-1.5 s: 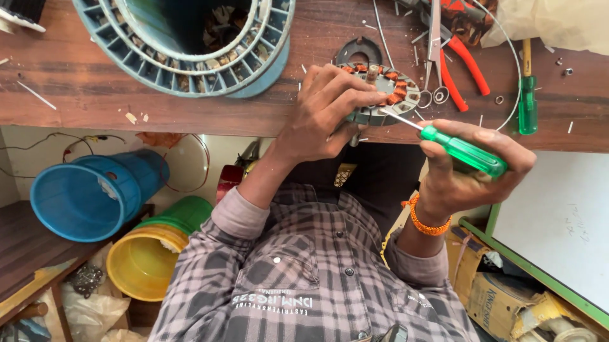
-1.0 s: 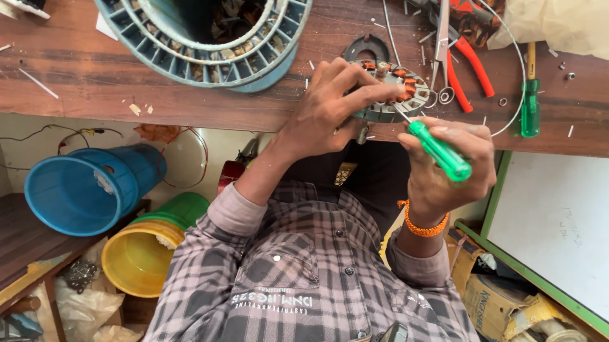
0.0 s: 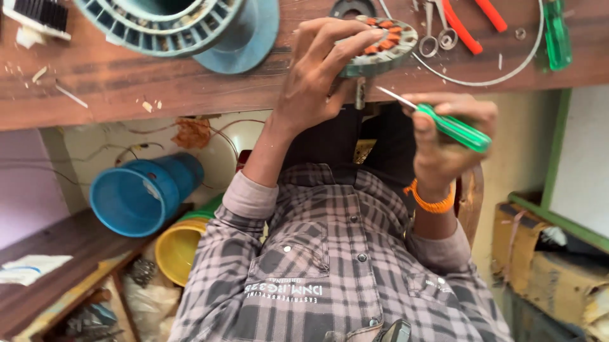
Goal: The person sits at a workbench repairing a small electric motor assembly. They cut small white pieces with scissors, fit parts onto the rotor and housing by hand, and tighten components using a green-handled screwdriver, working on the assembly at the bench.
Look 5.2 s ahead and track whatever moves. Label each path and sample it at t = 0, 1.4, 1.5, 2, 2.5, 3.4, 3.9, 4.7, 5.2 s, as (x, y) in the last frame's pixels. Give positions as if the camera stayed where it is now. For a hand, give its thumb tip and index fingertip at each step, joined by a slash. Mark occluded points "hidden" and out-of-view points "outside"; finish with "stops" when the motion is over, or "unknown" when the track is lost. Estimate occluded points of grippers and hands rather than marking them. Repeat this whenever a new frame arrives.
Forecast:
motor stator with copper windings and shaft: (373, 52) (377, 37) (375, 35) (372, 25) (366, 28) (373, 26) (371, 26) (378, 29) (370, 20)
green-handled screwdriver with steel shaft: (440, 121) (418, 85) (461, 95) (489, 85) (424, 82) (424, 77) (463, 78) (416, 80) (497, 22)
left hand: (353, 74)/(375, 34) (368, 56)/(377, 22) (369, 52)/(373, 15) (366, 43)/(372, 8) (349, 56)/(369, 6) (356, 38)/(378, 10) (367, 53)/(375, 13) (360, 46)/(374, 15) (356, 46)/(368, 9)
right hand: (421, 114)/(448, 108) (391, 79)/(411, 77) (432, 88)/(457, 77) (477, 87)/(493, 73) (394, 78)/(418, 68) (390, 64)/(406, 60) (433, 72)/(453, 60) (394, 70)/(409, 58) (459, 20)/(475, 12)

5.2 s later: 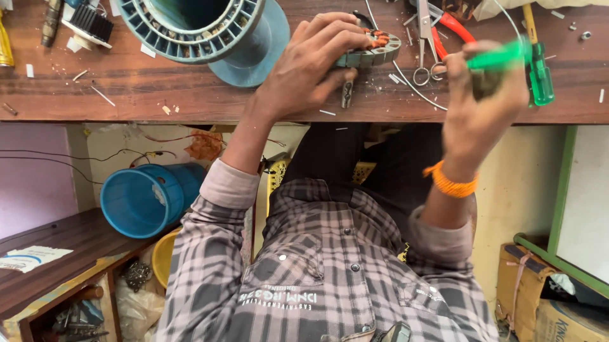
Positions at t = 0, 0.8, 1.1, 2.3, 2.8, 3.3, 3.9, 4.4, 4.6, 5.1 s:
motor stator with copper windings and shaft: (367, 51) (361, 52) (358, 48) (369, 38) (357, 19) (350, 4) (353, 8) (360, 22) (360, 27) (360, 48)
green-handled screwdriver with steel shaft: (481, 61) (400, 42) (400, 42) (457, 82) (434, 19) outside (451, 13) (444, 29) (430, 48) (447, 36)
left hand: (354, 73)/(365, 42) (354, 75)/(358, 35) (350, 81)/(354, 39) (361, 65)/(380, 15) (371, 47)/outside (363, 31)/outside (363, 32)/outside (363, 41)/(367, 9) (363, 48)/(369, 15) (351, 58)/(366, 37)
right hand: (444, 56)/(458, 51) (426, 37)/(426, 34) (420, 37)/(422, 32) (446, 81)/(466, 62) (397, 9)/outside outside (429, 7)/outside (414, 14)/(439, 7) (398, 31)/(422, 30) (431, 38)/(444, 34)

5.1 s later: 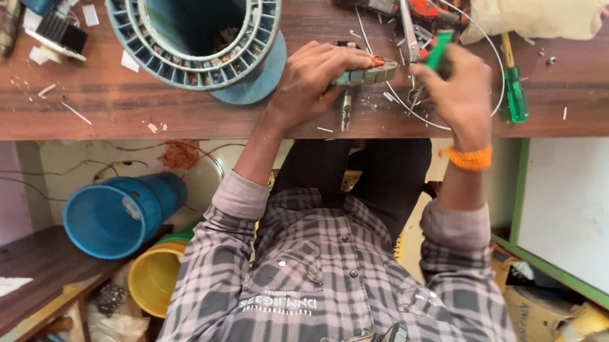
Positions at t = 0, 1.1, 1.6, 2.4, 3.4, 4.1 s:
motor stator with copper windings and shaft: (364, 72) (368, 69) (347, 67) stops
green-handled screwdriver with steel shaft: (434, 57) (374, 77) stops
long thin white sleeve tube: (502, 74) (502, 74) (502, 74) (502, 74) (518, 68) hidden
small white paper piece: hidden hidden hidden hidden (102, 130) (211, 137)
left hand: (348, 78)/(367, 60) (342, 78)/(358, 56) (246, 80)/(223, 61) (174, 55)/(145, 24) (115, 119)/(108, 122) (221, 140)/(212, 126)
right hand: (421, 58)/(432, 55) (364, 83)/(362, 43) (425, 85)/(434, 71) (420, 97)/(434, 75) (501, 76)/(512, 55) unknown

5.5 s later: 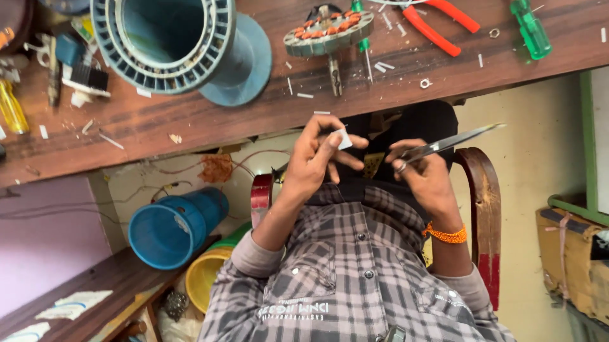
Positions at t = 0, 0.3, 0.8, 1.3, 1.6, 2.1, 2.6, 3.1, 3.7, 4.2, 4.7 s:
steel scissors: (440, 146) (392, 165) (370, 169) (371, 169) (374, 174) (375, 175) (377, 173) (378, 170) (425, 140) (429, 142) (411, 133)
small white paper piece: (343, 139) (359, 138) (358, 138) (360, 138) (364, 142) (366, 145) (364, 144) (357, 142) (370, 166) (377, 157) hidden
left hand: (333, 133)/(339, 130) (350, 133)/(354, 130) (355, 131)/(356, 125) (357, 131)/(358, 129) (361, 135)/(362, 132) (362, 138)/(364, 135) (360, 135)/(361, 137) (354, 132)/(355, 137) (367, 172)/(375, 126) (379, 160)/(376, 150) (366, 163)/(373, 154)
right hand: (394, 164)/(392, 149) (371, 223)/(359, 185) (369, 227)/(357, 200) (370, 228)/(359, 200) (372, 231)/(357, 197) (376, 234)/(360, 201) (381, 229)/(369, 204) (385, 224)/(382, 214) (384, 165)/(385, 138) (380, 160)/(389, 137) (374, 150)/(386, 134)

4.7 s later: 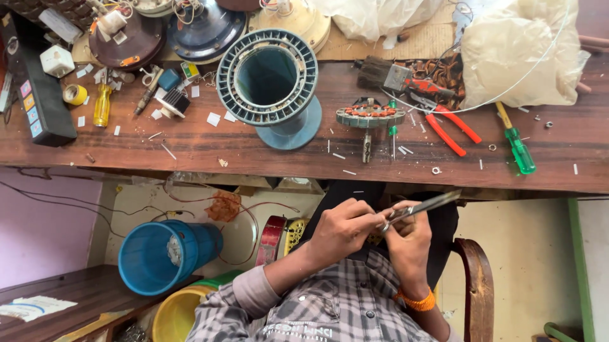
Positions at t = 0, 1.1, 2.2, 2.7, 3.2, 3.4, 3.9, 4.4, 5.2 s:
steel scissors: (419, 208) (513, 120) (377, 225) (388, 225) (389, 230) (391, 231) (395, 229) (404, 224) (370, 202)
small white paper piece: hidden (347, 206) (349, 198) (339, 189) (348, 194) (356, 206) (346, 187) (359, 192) (363, 170)
left hand: (376, 226)/(384, 219) (349, 206)/(354, 206) (352, 203)/(357, 202) (344, 193)/(348, 193) (352, 198)/(357, 201) (358, 204)/(363, 204) (351, 191)/(357, 192) (356, 190)/(364, 176) (360, 164)/(362, 160)
right hand: (384, 218)/(397, 207) (540, 161)/(521, 124) (375, 265)/(372, 249) (381, 261)/(378, 245) (385, 268)/(381, 251) (386, 269)/(383, 252) (390, 268)/(386, 250) (395, 262)/(391, 245) (363, 259)/(349, 230)

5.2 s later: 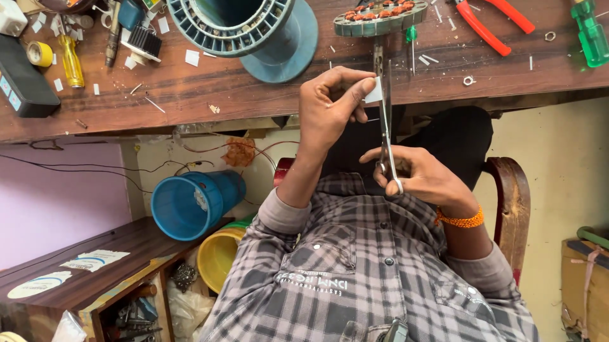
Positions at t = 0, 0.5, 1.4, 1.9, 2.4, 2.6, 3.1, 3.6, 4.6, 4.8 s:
steel scissors: (385, 128) (382, 129) (425, 120) (394, 143) (409, 142) (405, 144) (426, 140) (428, 145) (433, 148) (434, 148)
small white paper piece: (374, 90) (368, 90) (365, 90) (392, 159) (393, 156) (401, 164) (399, 150) (401, 153) (403, 153) (403, 146)
left hand: (370, 83)/(372, 77) (364, 81)/(368, 78) (350, 88)/(357, 89) (385, 153)/(391, 156) (388, 152)/(397, 143) (395, 157)/(403, 154) (395, 144)/(399, 145) (399, 146)/(402, 147) (400, 147)/(403, 148) (400, 142)/(404, 141)
right hand: (380, 193)/(363, 162) (380, 191)/(368, 164) (400, 177)/(395, 155) (383, 182)/(381, 175) (399, 186)/(393, 170) (398, 189)/(393, 171) (414, 184)/(409, 165) (415, 187)/(411, 169) (419, 189)/(415, 170) (422, 188)/(416, 170)

